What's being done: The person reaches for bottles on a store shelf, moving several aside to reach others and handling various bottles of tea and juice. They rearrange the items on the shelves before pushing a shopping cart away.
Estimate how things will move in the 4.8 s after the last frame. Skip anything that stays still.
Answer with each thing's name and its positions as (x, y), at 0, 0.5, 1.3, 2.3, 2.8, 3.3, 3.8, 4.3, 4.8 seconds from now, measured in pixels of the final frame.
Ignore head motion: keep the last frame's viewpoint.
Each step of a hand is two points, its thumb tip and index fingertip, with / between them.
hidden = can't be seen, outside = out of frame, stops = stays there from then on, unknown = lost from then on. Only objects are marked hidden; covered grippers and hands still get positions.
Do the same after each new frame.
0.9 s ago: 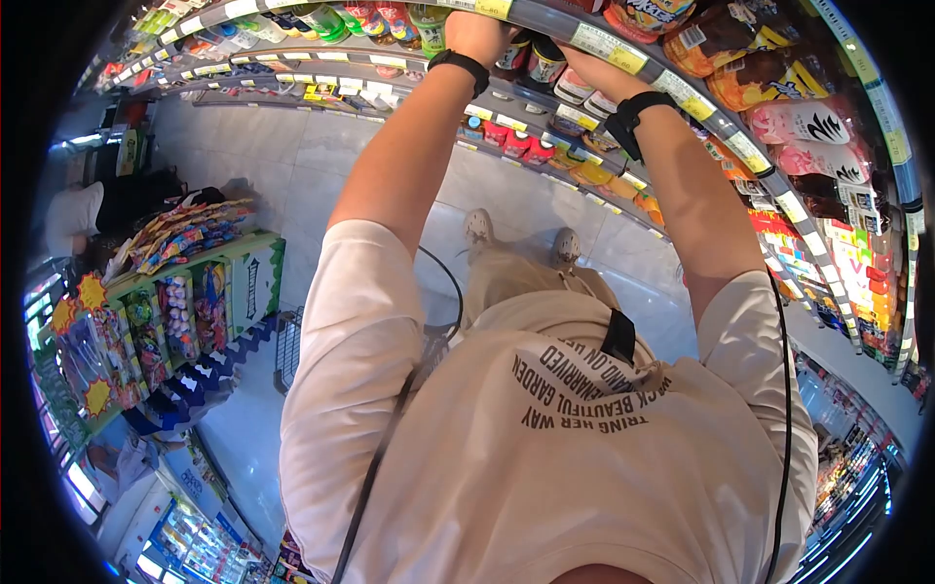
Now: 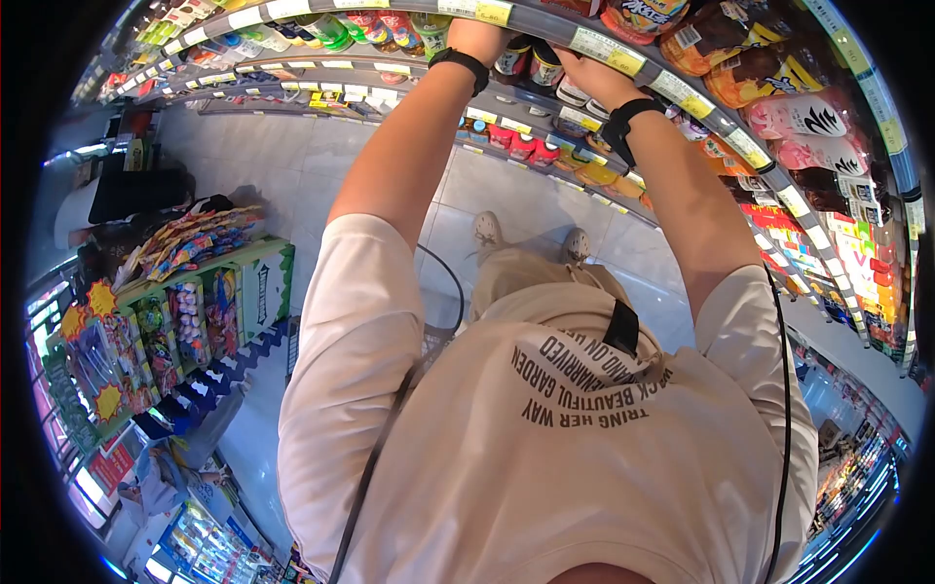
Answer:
left hand: (518, 20)/(514, 11) (521, 40)/(500, 36) (519, 35)/(515, 21) (519, 35)/(510, 22) (531, 129)/(524, 109) (545, 174)/(543, 170) (430, 113)/(431, 108) (412, 103)/(417, 99) (436, 75)/(441, 70)
right hand: (548, 42)/(555, 27) (549, 55)/(563, 49) (547, 48)/(555, 35) (544, 48)/(558, 37) (557, 145)/(571, 102) (608, 270)/(599, 265) (488, 104)/(486, 70) (449, 37)/(474, 4) (457, 16)/(474, 11)

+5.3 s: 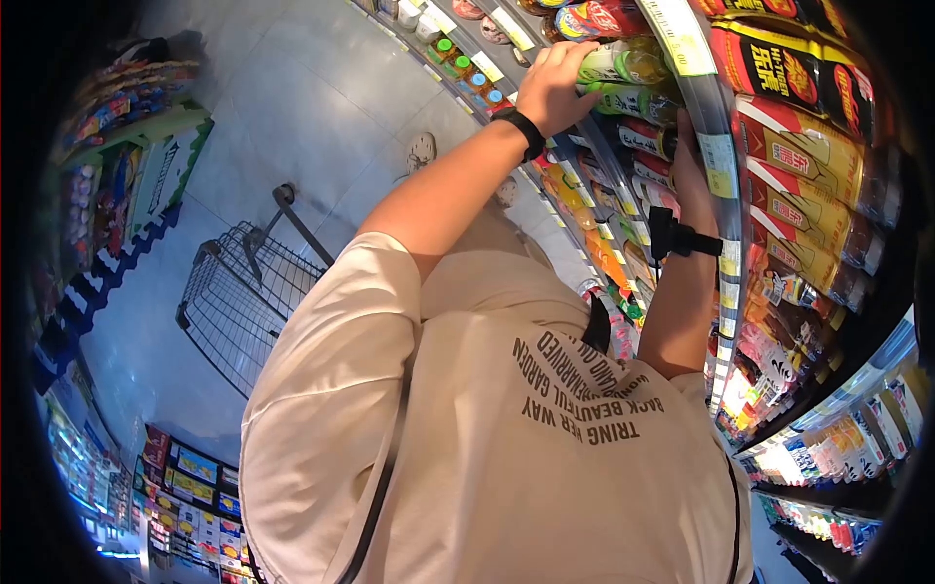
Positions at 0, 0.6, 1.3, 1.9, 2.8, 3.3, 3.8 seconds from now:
green tea bottle: (622, 63) (614, 62) (614, 62) (614, 62) (620, 64) (603, 61) (603, 61)
left hand: (596, 93)/(596, 46) (616, 124)/(618, 94) (618, 119)/(618, 91) (590, 106)/(583, 76) (579, 79)/(577, 49) (575, 93)/(571, 56) (456, 90)/(454, 78)
right hand: (676, 113)/(691, 108) (680, 106)/(706, 96) (675, 107)/(695, 95) (669, 112)/(681, 105) (676, 109)/(692, 95) (643, 131)/(687, 121) (585, 70)/(663, 41)

